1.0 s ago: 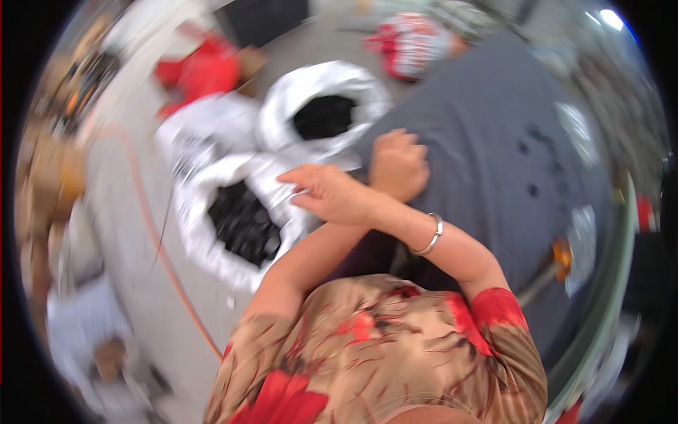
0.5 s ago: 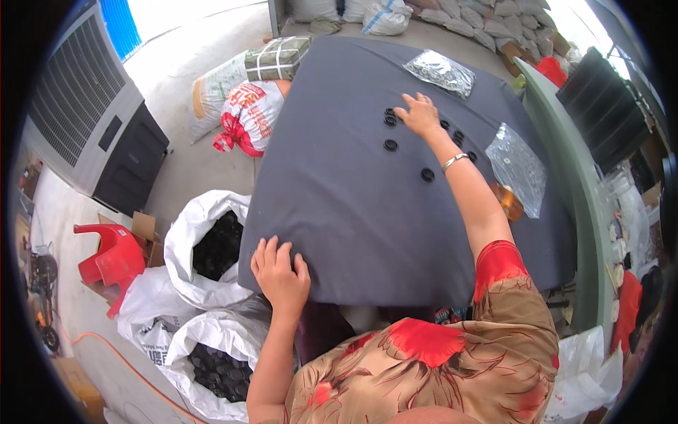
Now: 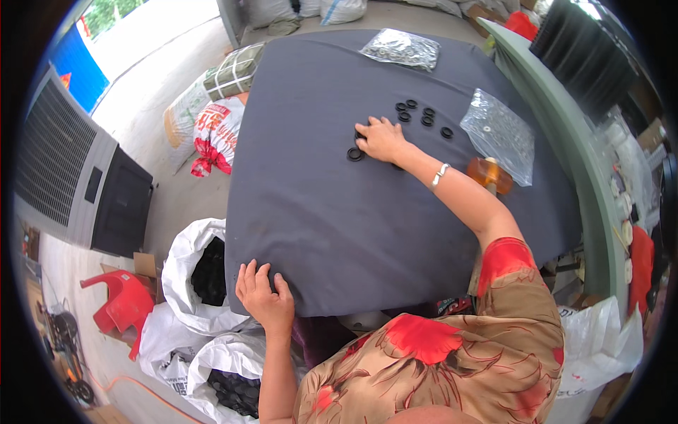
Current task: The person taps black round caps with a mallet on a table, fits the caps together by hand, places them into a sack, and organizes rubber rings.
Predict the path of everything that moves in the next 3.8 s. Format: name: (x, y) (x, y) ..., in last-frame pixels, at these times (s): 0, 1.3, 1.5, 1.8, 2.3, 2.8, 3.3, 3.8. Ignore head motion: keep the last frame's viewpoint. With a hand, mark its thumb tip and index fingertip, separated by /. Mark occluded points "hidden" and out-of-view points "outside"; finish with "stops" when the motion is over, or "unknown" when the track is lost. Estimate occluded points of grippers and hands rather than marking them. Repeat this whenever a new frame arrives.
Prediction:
mallet with orange head and wooden handle: (488, 185) (488, 185) (488, 185) (484, 209) (510, 229) (522, 227) (530, 227) (523, 236)
clear plastic bag of metal bearings: (500, 134) (487, 117) (483, 111) (467, 114) stops
bunch of black rubber rings: (400, 127) (410, 158) (410, 158) (407, 158) (442, 165) (463, 170) (492, 190) (502, 182)
left hand: (275, 279)/(264, 269) (283, 262)/(271, 249) (363, 203)/(349, 161) (405, 189)/(399, 135) (453, 197)/(457, 150) (467, 171)/(458, 136) (502, 188)/(501, 159) (486, 256)/(481, 224)
right hand: (358, 140)/(358, 127) (497, 130)/(495, 128) (482, 114)/(481, 118) (468, 178)/(483, 152) (520, 213)/(529, 194) (518, 214)/(530, 196) (517, 210)/(533, 197) (522, 202)/(536, 195)

